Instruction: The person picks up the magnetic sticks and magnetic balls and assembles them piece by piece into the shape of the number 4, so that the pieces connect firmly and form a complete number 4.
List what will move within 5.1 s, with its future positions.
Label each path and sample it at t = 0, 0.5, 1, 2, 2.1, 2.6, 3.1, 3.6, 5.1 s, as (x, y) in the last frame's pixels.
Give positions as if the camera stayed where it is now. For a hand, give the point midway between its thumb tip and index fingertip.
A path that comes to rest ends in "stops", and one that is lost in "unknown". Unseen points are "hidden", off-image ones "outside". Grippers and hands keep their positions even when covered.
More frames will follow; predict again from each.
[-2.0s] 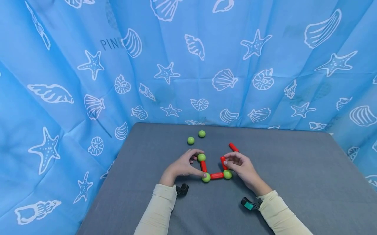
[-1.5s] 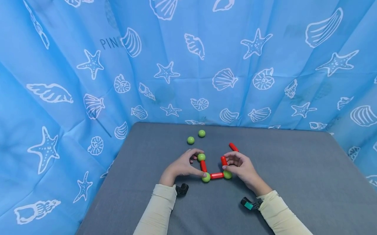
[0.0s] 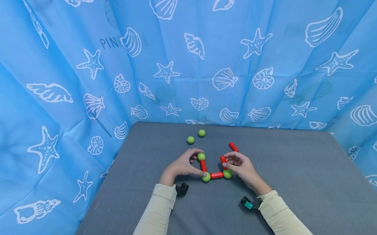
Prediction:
green magnetic ball: (190, 140) (190, 140) (190, 140) (190, 140) (190, 140) (192, 140) (197, 140) (215, 147) (217, 155)
left hand: (208, 163) (208, 163) (208, 160) (195, 135) (194, 134) (197, 139) (201, 140) (218, 146) (204, 149)

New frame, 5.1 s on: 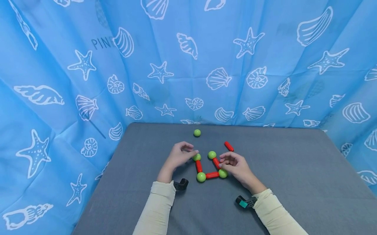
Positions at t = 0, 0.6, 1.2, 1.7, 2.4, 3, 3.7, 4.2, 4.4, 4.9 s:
left hand: (199, 149) (201, 159) stops
right hand: (224, 162) (222, 163) (221, 163) (222, 162) (224, 161) (233, 147) (230, 145) (232, 147) (232, 147) (235, 152)

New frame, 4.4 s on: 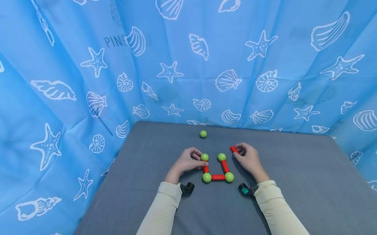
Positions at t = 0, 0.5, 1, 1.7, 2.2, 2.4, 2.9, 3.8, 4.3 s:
red magnetic stick: (234, 150) (237, 155) (239, 165) (238, 179) (238, 181) (238, 182) (236, 185) (234, 188) (234, 189)
right hand: (239, 150) (242, 155) (243, 164) (242, 174) (241, 177) (241, 178) (239, 180) (238, 184) (238, 185)

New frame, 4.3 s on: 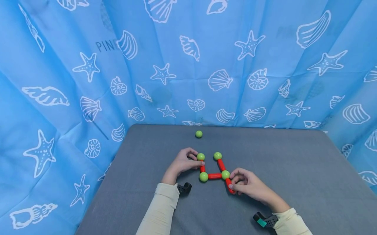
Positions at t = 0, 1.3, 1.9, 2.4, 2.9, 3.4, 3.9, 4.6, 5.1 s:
right hand: (234, 182) (232, 181) (232, 178) (233, 164) (224, 142) (213, 131) (205, 130) (202, 132) (208, 130)

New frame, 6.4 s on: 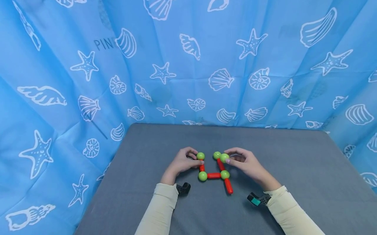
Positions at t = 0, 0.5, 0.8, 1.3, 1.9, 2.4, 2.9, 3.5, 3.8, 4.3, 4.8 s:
green magnetic ball: (224, 158) (228, 172) (230, 182) (232, 191) (232, 196) (232, 198) stops
left hand: (205, 158) (205, 158) (204, 158) (204, 159) (204, 158) (204, 159) (204, 159) (205, 158) (203, 159) (202, 174) (204, 175)
right hand: (229, 157) (232, 171) (234, 180) (236, 189) (236, 194) (235, 195) (235, 195) (233, 178) (232, 169) (229, 170) (230, 173)

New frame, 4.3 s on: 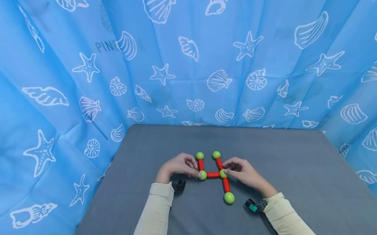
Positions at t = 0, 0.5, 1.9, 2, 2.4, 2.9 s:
green magnetic ball: (216, 155) (217, 155) (217, 141) stops
green magnetic ball: (229, 198) (229, 198) (219, 178) stops
green magnetic ball: (200, 156) (201, 155) (201, 140) stops
green magnetic ball: (203, 176) (202, 174) (200, 156) stops
green magnetic ball: (224, 174) (224, 173) (219, 157) stops
red magnetic stick: (226, 185) (227, 184) (219, 168) stops
red magnetic stick: (220, 164) (220, 163) (218, 149) stops
red magnetic stick: (201, 165) (202, 164) (201, 147) stops
red magnetic stick: (213, 175) (214, 174) (209, 157) stops
left hand: (202, 173) (204, 174) (204, 155) stops
right hand: (228, 169) (228, 172) (223, 158) (223, 158) (222, 159) (219, 156)

